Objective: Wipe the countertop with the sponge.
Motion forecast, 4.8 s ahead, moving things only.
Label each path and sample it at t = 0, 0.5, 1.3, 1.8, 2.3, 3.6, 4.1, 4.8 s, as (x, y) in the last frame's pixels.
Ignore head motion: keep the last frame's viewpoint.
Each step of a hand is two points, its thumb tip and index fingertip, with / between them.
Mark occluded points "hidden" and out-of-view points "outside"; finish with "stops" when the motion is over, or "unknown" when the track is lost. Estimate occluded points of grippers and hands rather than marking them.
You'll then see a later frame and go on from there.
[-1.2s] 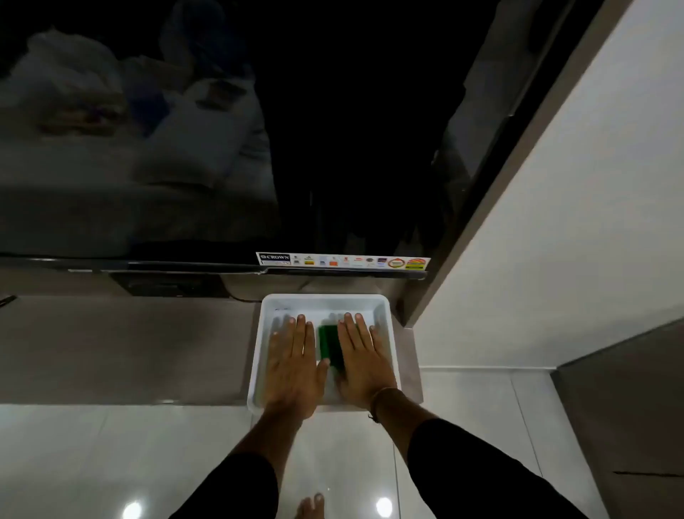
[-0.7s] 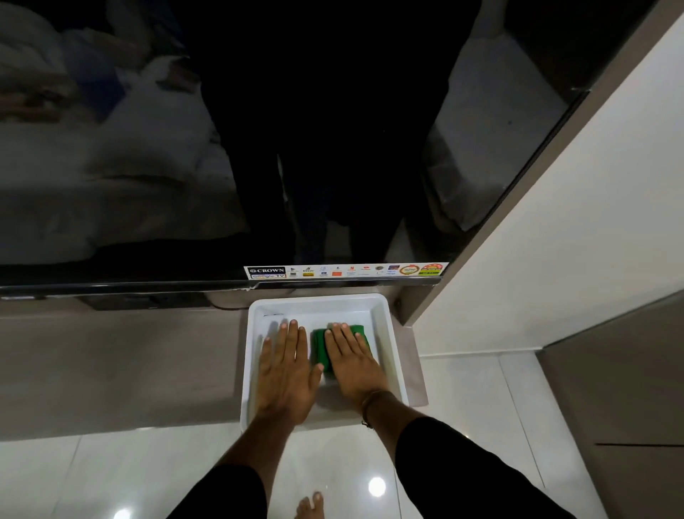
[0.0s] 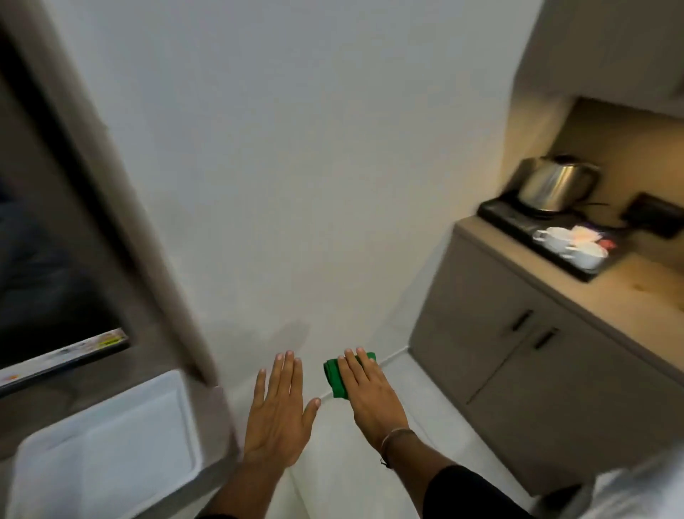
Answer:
green sponge: (346, 373) (606, 365) outside outside outside outside (678, 290) (663, 286)
left hand: (320, 395)/(296, 363) (574, 358)/(554, 323) (652, 320)/(648, 300) stops
right hand: (364, 387)/(347, 349) (629, 386)/(628, 342) (676, 340)/outside outside outside outside (674, 298)/(671, 284) (655, 287)/(651, 274)

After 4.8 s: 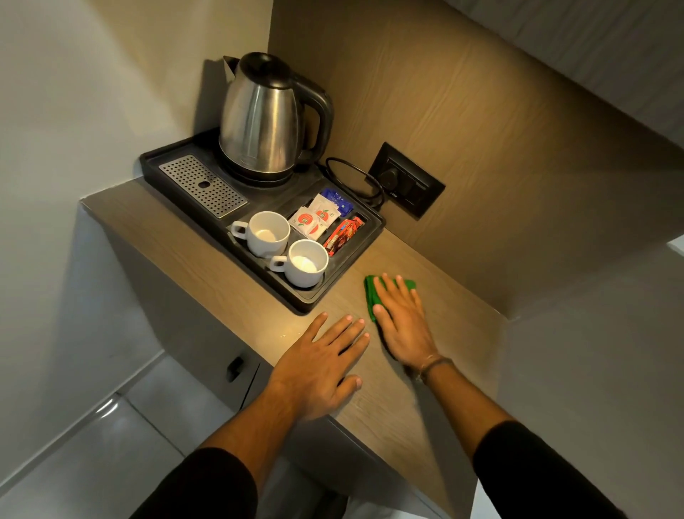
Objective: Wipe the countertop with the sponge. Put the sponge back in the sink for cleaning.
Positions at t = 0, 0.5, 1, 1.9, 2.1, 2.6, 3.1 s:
green sponge: (388, 297) (396, 332) (415, 385) outside outside hidden hidden
left hand: (361, 375)/(366, 331) (362, 375)/(365, 331) (359, 375)/(364, 333) outside unknown
right hand: (378, 304)/(378, 278) (399, 349)/(397, 318) (399, 395)/(414, 360) outside outside unknown

